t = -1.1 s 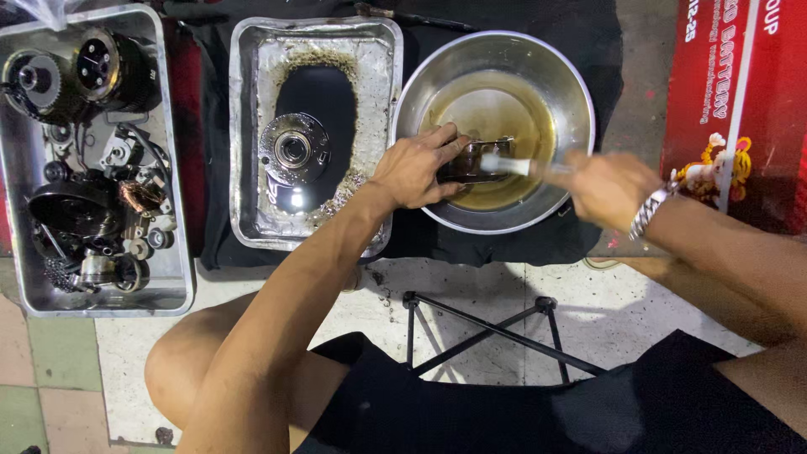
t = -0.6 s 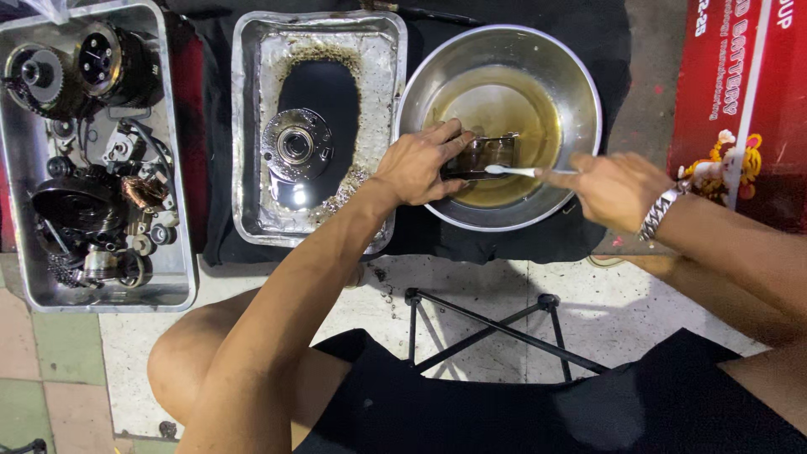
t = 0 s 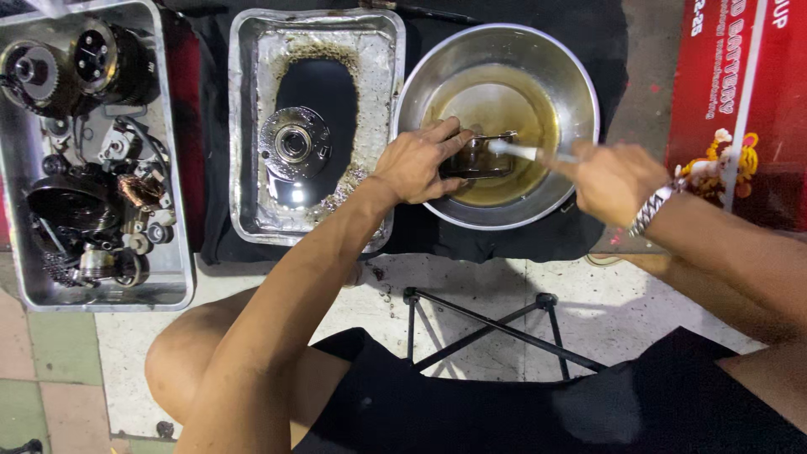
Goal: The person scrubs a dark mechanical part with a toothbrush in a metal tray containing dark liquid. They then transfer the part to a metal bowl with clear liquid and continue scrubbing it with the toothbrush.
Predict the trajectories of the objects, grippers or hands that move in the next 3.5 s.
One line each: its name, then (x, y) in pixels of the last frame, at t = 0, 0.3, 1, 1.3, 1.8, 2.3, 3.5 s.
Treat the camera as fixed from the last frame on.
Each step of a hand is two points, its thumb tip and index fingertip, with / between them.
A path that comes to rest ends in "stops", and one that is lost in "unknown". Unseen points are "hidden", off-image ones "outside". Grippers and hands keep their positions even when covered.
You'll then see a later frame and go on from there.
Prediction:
white toothbrush: (545, 155) (536, 168) (538, 173) (545, 153) (543, 153) (537, 163) (592, 153)
dark metal housing part: (479, 155) (478, 152) (481, 154) (480, 157) (481, 157) (480, 157) (464, 132)
left hand: (459, 187)/(471, 128) (459, 185)/(472, 126) (461, 185)/(472, 129) (461, 187)/(475, 129) (461, 187)/(472, 129) (459, 187)/(469, 131) (443, 123)/(457, 145)
right hand: (587, 186)/(543, 157) (583, 183)/(539, 160) (585, 191)/(541, 169) (587, 183)/(542, 164) (585, 181)/(541, 156) (578, 184)/(535, 159) (605, 177)/(603, 147)

